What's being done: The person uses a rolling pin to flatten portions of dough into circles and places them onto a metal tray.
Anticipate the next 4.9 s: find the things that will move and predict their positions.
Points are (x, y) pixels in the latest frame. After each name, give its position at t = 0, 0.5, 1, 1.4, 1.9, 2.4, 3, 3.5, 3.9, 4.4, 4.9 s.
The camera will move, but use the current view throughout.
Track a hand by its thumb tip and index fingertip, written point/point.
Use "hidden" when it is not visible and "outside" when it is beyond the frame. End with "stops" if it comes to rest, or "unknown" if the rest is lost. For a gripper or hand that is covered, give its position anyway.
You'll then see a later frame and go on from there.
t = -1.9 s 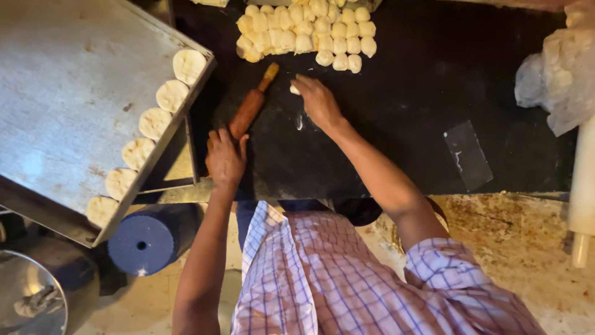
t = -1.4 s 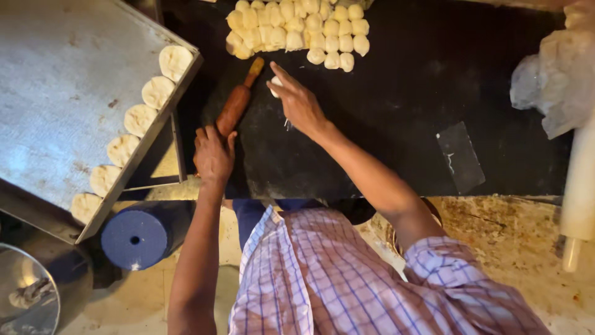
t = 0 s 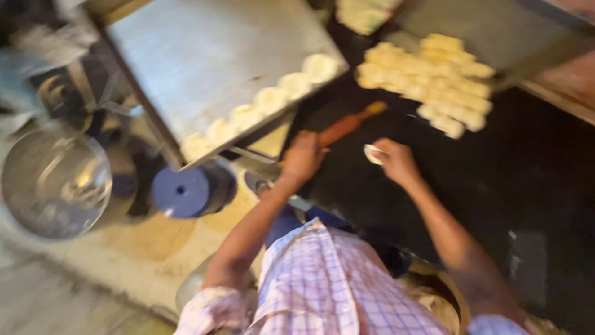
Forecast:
wooden rolling pin: (337, 131) (325, 137) (335, 144) (335, 149) (340, 158) (334, 144) (336, 129) (337, 132) (340, 127) (364, 157) (329, 129)
piece of dough: (374, 154) (219, 140) (137, 130) (146, 144) (153, 139) (167, 145) stops
piece of dough: (428, 112) (428, 112) (428, 112) (428, 112) (428, 112) (422, 111) (375, 148) (375, 137) (378, 156) (380, 164) (374, 157)
left hand: (326, 153)/(311, 142) (307, 154)/(306, 142) (315, 162)/(319, 145) (316, 166)/(319, 149) (322, 169)/(322, 149) (320, 157)/(313, 137) (327, 152)/(312, 137) (328, 151)/(313, 136) (328, 150)/(316, 134) (358, 159)/(348, 135) (325, 154)/(311, 135)
right hand: (370, 154)/(371, 151) (221, 134)/(220, 127) (143, 137)/(142, 137) (141, 141)/(143, 127) (168, 145)/(147, 136) (396, 119)/(405, 109) (389, 160)/(392, 140) (379, 152)/(381, 138) (361, 184)/(383, 151) (408, 144)/(410, 135) (382, 149)/(397, 143)

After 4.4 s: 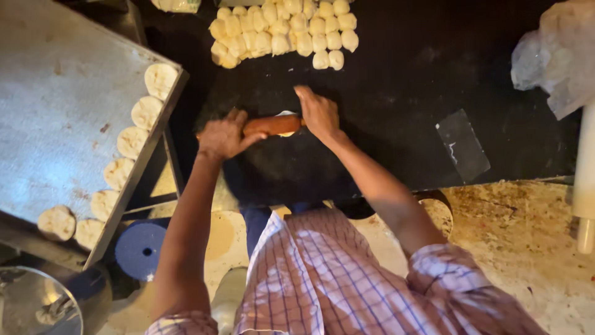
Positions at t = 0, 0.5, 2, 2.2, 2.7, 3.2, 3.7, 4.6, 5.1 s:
wooden rolling pin: (268, 126) (219, 116) (235, 126) (228, 118) (225, 116) (225, 119) (260, 133) (227, 120) (234, 137)
piece of dough: (286, 124) (277, 120) (45, 198) stops
piece of dough: (321, 61) (321, 61) (318, 56) (291, 86) (275, 117) (272, 127) (278, 129) (128, 174) (42, 176)
left hand: (262, 131)/(242, 112) (229, 142)/(206, 131) (228, 146)/(208, 131) (228, 140)/(206, 132) (227, 138)/(203, 134) (228, 139)/(204, 132) (254, 144)/(235, 124) (220, 149)/(205, 134) (227, 155)/(216, 139)
right hand: (302, 91)/(298, 81) (275, 110)/(284, 97) (316, 61)/(312, 47) (302, 95)/(292, 86) (283, 121)/(268, 106) (275, 136)/(263, 113) (291, 103)/(288, 96) (126, 164)/(130, 157) (30, 177)/(20, 171)

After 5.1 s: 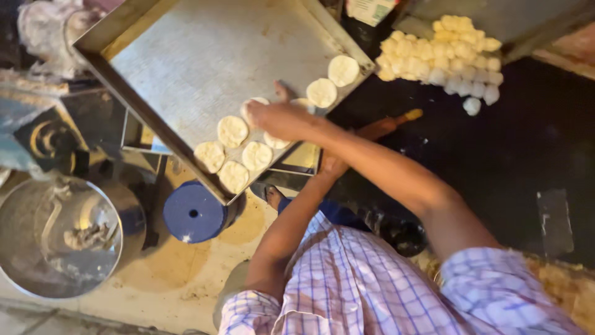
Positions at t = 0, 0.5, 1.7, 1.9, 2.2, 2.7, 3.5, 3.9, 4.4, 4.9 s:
wooden rolling pin: (372, 131) (370, 119) (395, 135) (393, 124) (361, 121) (367, 121) (371, 129) (364, 125) stops
piece of dough: (471, 106) (462, 93) (427, 134) (427, 134) (415, 134) (263, 80) (267, 89) stops
piece of dough: hidden hidden hidden hidden hidden hidden (388, 52) (427, 96) (425, 122) (406, 122)
piece of dough: hidden hidden hidden hidden hidden hidden hidden (417, 85) (435, 90) (435, 90)
left hand: (358, 145)/(354, 128) (363, 136)/(349, 117) (386, 143)/(370, 124) (392, 133)/(375, 113) (359, 141)/(345, 128) (352, 145)/(342, 125) (360, 147)/(348, 131) (361, 142)/(342, 131) stops
right hand: (262, 108)/(253, 101) (473, 101)/(478, 87) (438, 113)/(435, 109) (432, 106)/(429, 106) (419, 126)/(430, 120) (261, 86)/(271, 86) (386, 58)/(379, 47) (441, 85)/(439, 76) (440, 126)/(435, 118) (411, 132)/(401, 118)

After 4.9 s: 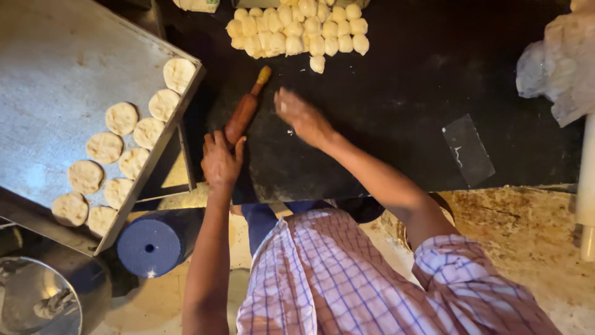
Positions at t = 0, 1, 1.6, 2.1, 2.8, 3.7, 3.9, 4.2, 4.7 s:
wooden rolling pin: (240, 118) (262, 120) (230, 121) (237, 128) (243, 130) (237, 118) (238, 119) (233, 117) (241, 125)
piece of dough: (283, 105) (279, 111) (278, 120) (106, 91) (116, 86) (128, 88) stops
piece of dough: (317, 64) (317, 64) (317, 64) (317, 64) (317, 64) (297, 105) (291, 84) (285, 106) (287, 127)
left hand: (245, 137)/(220, 132) (256, 134)/(237, 115) (238, 145)/(215, 134) (236, 145)/(217, 136) (239, 148)/(222, 136) (241, 137)/(218, 136) (242, 138)/(218, 137) (241, 139)/(217, 138) (244, 136)/(219, 129)
right hand: (293, 113)/(277, 103) (295, 89)/(292, 82) (283, 110)/(289, 96) (128, 92)/(127, 92) (107, 108)/(106, 86) (300, 115)/(299, 93) (299, 100)/(283, 89) (296, 113)/(283, 98) (275, 162)/(281, 123)

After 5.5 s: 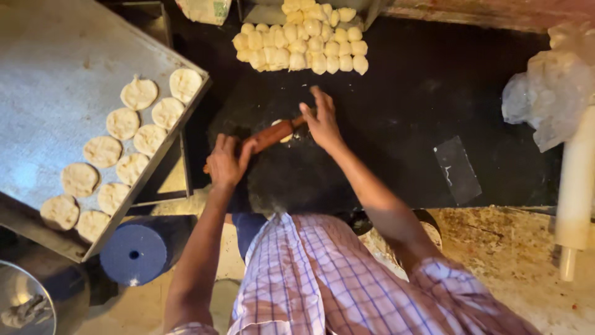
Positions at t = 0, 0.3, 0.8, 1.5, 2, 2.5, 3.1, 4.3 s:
wooden rolling pin: (267, 138) (270, 131) (272, 133) (257, 120) (273, 134) (233, 139) (253, 129) (241, 115)
piece of dough: (283, 131) (283, 131) (294, 133) (291, 124) (288, 115) (238, 124) (149, 50) (163, 52)
left hand: (255, 142)/(239, 139) (258, 130)/(251, 143) (260, 131)/(257, 154) (257, 138)/(233, 126) (265, 148)/(251, 122) (241, 147)/(222, 141) (252, 146)/(235, 129) (245, 135)/(222, 135)
right hand: (301, 108)/(312, 88) (301, 112)/(311, 88) (295, 135)/(299, 129) (298, 129)/(293, 107) (311, 106)/(311, 96) (230, 111)/(229, 111) (155, 64)/(142, 45) (290, 70)/(304, 54)

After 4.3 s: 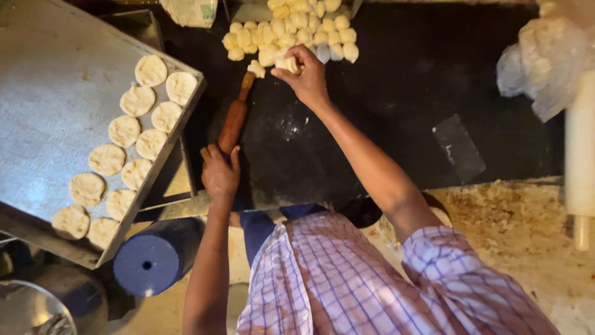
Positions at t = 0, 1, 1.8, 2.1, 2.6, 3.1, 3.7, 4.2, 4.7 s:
wooden rolling pin: (232, 128) (232, 132) (230, 133) (231, 131) (239, 131) (264, 131) (233, 129) (248, 134) (262, 138)
piece of dough: (283, 63) (274, 117) (279, 106) (279, 124) (279, 125) (283, 132) (279, 125) (196, 161) (7, 226)
piece of dough: (295, 66) (357, 83) stops
left hand: (237, 147)/(215, 149) (237, 152)/(215, 152) (234, 153)/(211, 148) (235, 154)/(212, 148) (240, 155)/(217, 147) (263, 139)/(240, 121) (238, 151)/(215, 146) (242, 157)/(225, 142) (255, 164)/(249, 148)
right hand: (277, 79)/(289, 62) (286, 120)/(270, 110) (280, 113)/(268, 104) (283, 126)/(279, 108) (270, 163)/(275, 122) (288, 94)/(287, 91) (280, 125)/(281, 117) (196, 157)/(197, 156) (17, 213)/(17, 213)

